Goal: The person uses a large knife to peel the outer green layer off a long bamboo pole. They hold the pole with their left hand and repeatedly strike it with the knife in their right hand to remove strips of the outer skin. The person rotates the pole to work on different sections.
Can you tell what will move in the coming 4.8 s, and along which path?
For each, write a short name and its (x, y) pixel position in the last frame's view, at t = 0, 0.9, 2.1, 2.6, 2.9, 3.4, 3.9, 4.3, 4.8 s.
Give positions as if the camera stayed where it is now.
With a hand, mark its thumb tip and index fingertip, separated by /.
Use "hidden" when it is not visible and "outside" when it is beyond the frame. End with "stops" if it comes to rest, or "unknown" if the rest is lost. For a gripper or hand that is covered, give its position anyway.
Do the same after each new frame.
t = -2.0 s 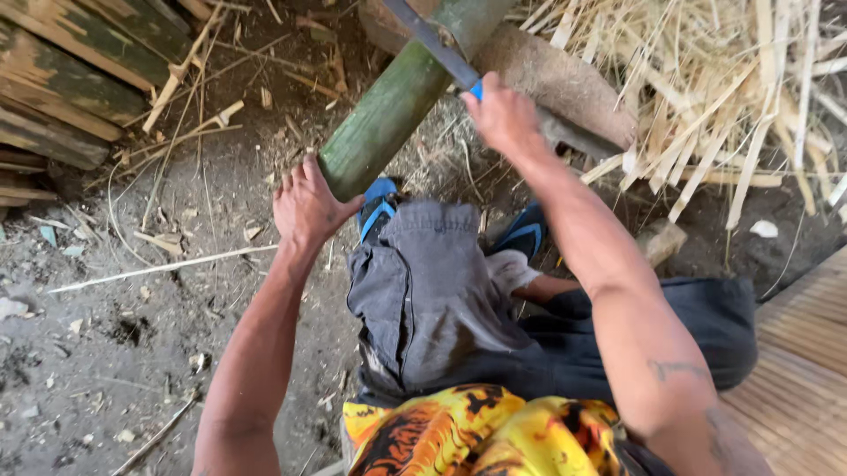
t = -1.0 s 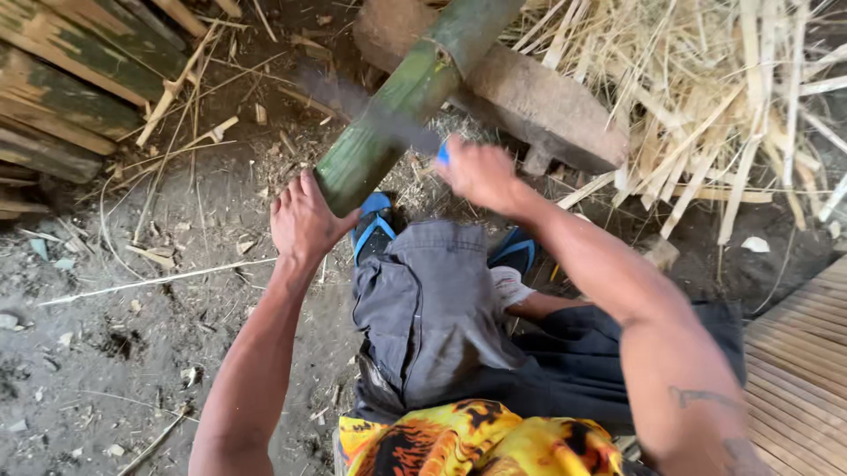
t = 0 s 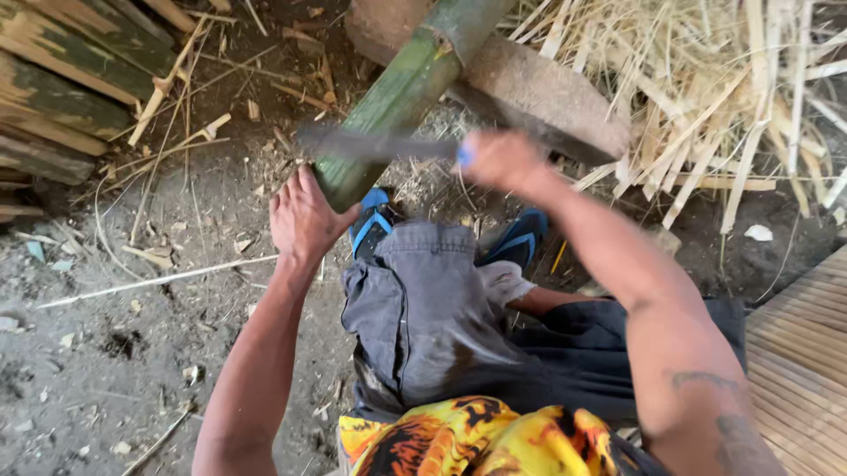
long green bamboo pole: (404, 93) (361, 107) (359, 123) (363, 114) (370, 110) (372, 111) (372, 106) (374, 112) (381, 106)
large knife with blue handle: (397, 145) (523, 40) (368, 182) (408, 96) (408, 84) (464, 53) (380, 125) (453, 56) (380, 147)
left hand: (360, 209)/(298, 161) (306, 239)/(251, 186) (304, 236)/(255, 189) (314, 237)/(259, 184) (316, 236)/(260, 182) (324, 234)/(264, 180) (325, 230)/(267, 179) (328, 233)/(272, 183) (332, 226)/(275, 177)
right hand: (458, 163)/(481, 145) (533, 106)/(544, 102) (430, 192)/(451, 169) (451, 153)/(478, 141) (442, 136)/(465, 134) (487, 106)/(505, 114) (435, 163)/(454, 158) (478, 105)/(500, 112) (442, 165)/(468, 157)

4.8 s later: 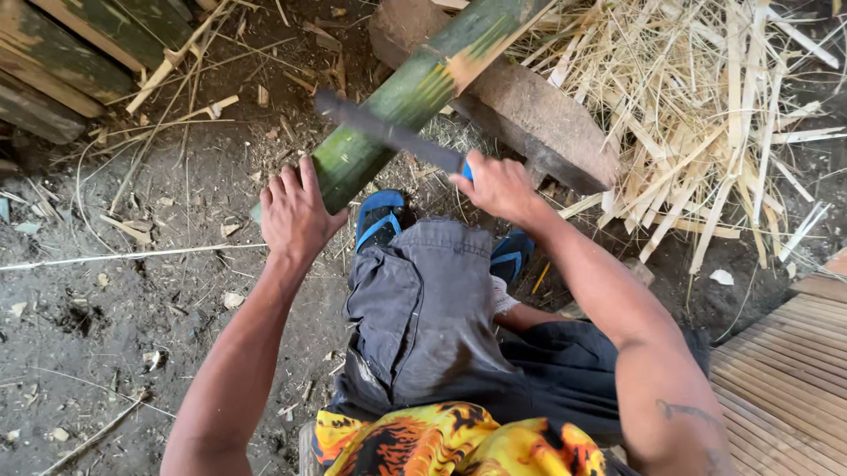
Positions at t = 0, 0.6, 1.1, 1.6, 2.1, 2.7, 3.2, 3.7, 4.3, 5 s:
long green bamboo pole: (413, 98) (399, 106) (406, 108) (405, 105) (401, 102) (384, 101) (391, 97) (401, 91) (398, 88) (396, 85)
large knife with blue handle: (402, 139) (445, 77) (500, 56) (414, 125) (506, 68) (438, 73) (493, 42) (418, 99) stops
left hand: (346, 208)/(297, 151) (348, 214)/(303, 158) (356, 217)/(305, 162) (352, 216)/(306, 164) (339, 216)/(302, 140) (334, 206)/(289, 142) (337, 210)/(292, 142) (336, 207)/(292, 141) (336, 210)/(293, 141) (333, 202)/(289, 134)
right hand: (460, 165)/(484, 161) (478, 121)/(497, 125) (514, 96)/(529, 118) (470, 166)/(493, 164) (524, 124)/(542, 142) (467, 121)/(490, 122) (505, 78)/(524, 92) (458, 151)/(482, 151) (457, 134)/(480, 129) (467, 127)/(484, 131)

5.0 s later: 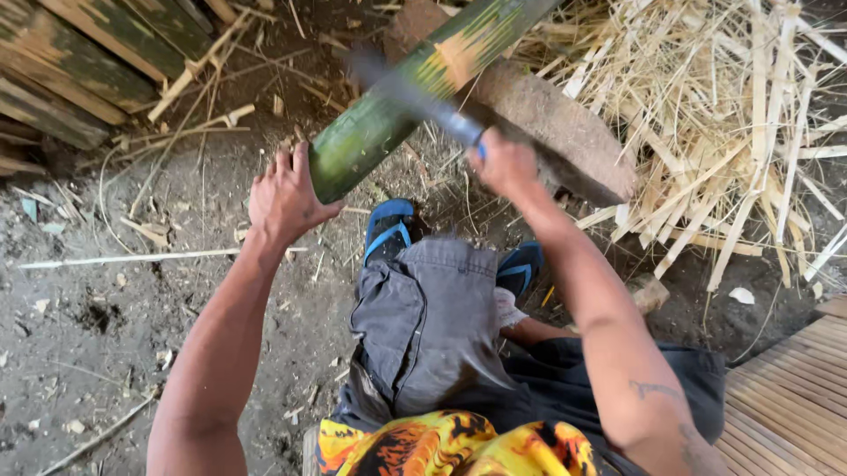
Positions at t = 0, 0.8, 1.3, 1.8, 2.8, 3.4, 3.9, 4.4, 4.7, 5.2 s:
long green bamboo pole: (405, 95) (410, 109) (416, 102) (410, 110) (421, 116) (416, 113) (414, 117) (417, 127) stops
large knife with blue handle: (426, 106) (433, 109) (455, 103) (460, 85) (431, 127) (463, 82) (419, 129) (548, 66) (411, 151) (584, 59)
left hand: (340, 210)/(298, 143) (350, 215)/(306, 153) (360, 219)/(311, 156) (364, 217)/(315, 157) (367, 219)/(323, 157) (369, 219)/(323, 160) (371, 221)/(327, 163) (373, 222)/(329, 167) (374, 219)/(332, 166) (381, 228)/(337, 170)
right hand: (476, 137)/(494, 140) (468, 164)/(488, 163) (492, 153)/(499, 149) (487, 130)/(506, 136) (481, 169)/(505, 168) (496, 140)/(518, 139) (468, 171)/(493, 163) (545, 107)/(554, 123) (464, 184)/(491, 168) (576, 95)/(581, 122)

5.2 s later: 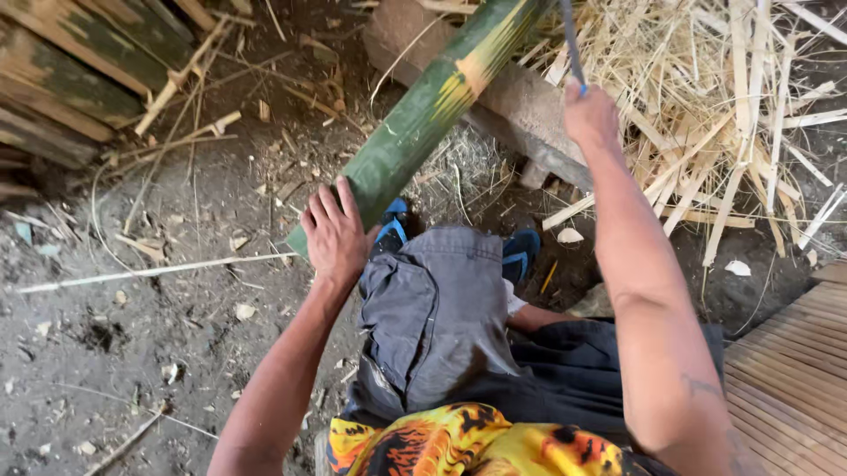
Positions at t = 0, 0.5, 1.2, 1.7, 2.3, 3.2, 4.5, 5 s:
long green bamboo pole: (417, 122) (398, 117) (394, 119) (397, 116) (401, 118) (395, 119) (394, 130) (395, 137)
large knife with blue handle: (573, 46) (510, 73) (387, 157) (384, 168) (466, 82) (437, 93) (382, 160) (503, 75)
left hand: (382, 228)/(335, 173) (341, 235)/(299, 171) (339, 233)/(297, 173) (342, 231)/(298, 170) (342, 229)/(300, 168) (344, 228)/(300, 168) (353, 237)/(310, 181) (359, 237)/(313, 184)
right hand: (568, 83)/(574, 109) (536, 140)/(558, 133) (444, 192)/(465, 173) (447, 182)/(471, 168) (477, 127)/(494, 132) (468, 149)/(488, 146) (439, 196)/(462, 184) (519, 117)/(529, 138)

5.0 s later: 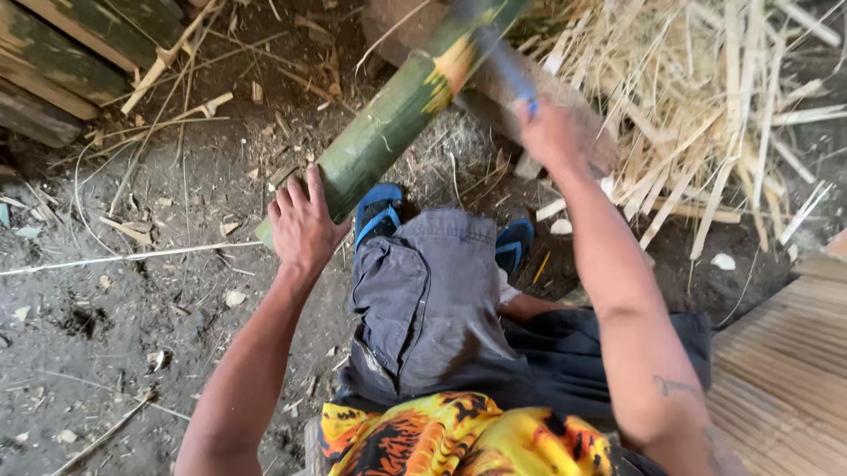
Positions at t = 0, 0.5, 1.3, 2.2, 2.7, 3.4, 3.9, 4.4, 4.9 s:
long green bamboo pole: (393, 119) (393, 112) (392, 125) (399, 118) (409, 113) (409, 111) (410, 109) (412, 115) (410, 118)
large knife with blue handle: (503, 59) (466, 75) (526, 48) (495, 73) (384, 178) (489, 65) (416, 117) (501, 65) (497, 59)
left hand: (354, 220)/(309, 165) (351, 220)/(314, 167) (357, 218)/(320, 169) (336, 221)/(308, 173) (346, 230)/(301, 172) (352, 230)/(305, 173) (348, 229)/(302, 175) (350, 234)/(306, 178) (356, 233)/(308, 177)
right hand: (518, 103)/(527, 125) (495, 115)/(506, 126) (525, 97)/(544, 108) (510, 140)/(535, 130) (457, 189)/(472, 175) (517, 121)/(535, 130) (464, 157)/(485, 153) (508, 116)/(523, 122) (517, 124)/(527, 135)

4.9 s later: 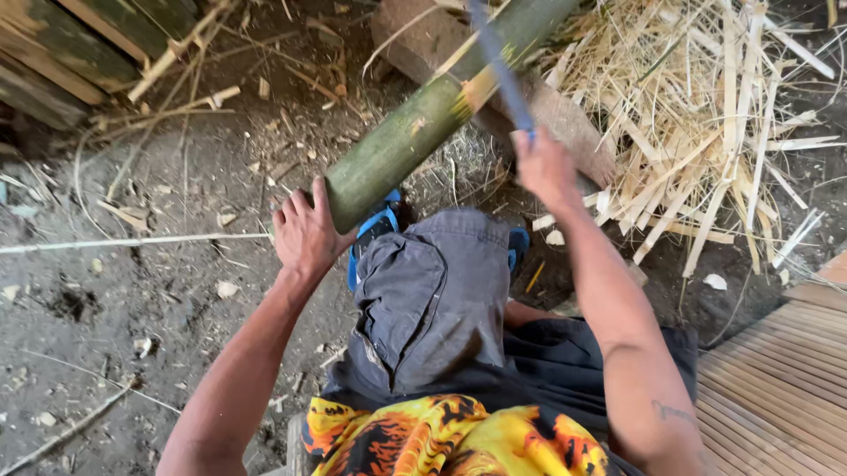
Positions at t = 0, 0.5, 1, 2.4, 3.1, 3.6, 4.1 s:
long green bamboo pole: (418, 126) (417, 130) (413, 135) (423, 133) (425, 120) (453, 106) (462, 100)
large knife with blue handle: (504, 74) (428, 145) (434, 126) (423, 157) (519, 76) (551, 123) (546, 138)
left hand: (359, 235)/(315, 177) (360, 239)/(319, 181) (361, 239)/(319, 181) (365, 239)/(331, 189) (368, 238)/(323, 180) (487, 133)/(466, 55) (461, 138)/(433, 71)
right hand: (521, 137)/(530, 148) (471, 188)/(493, 179) (476, 176)/(498, 170) (482, 187)/(513, 178) (532, 136)/(555, 137) (523, 175)/(536, 185) (521, 191)/(539, 200)

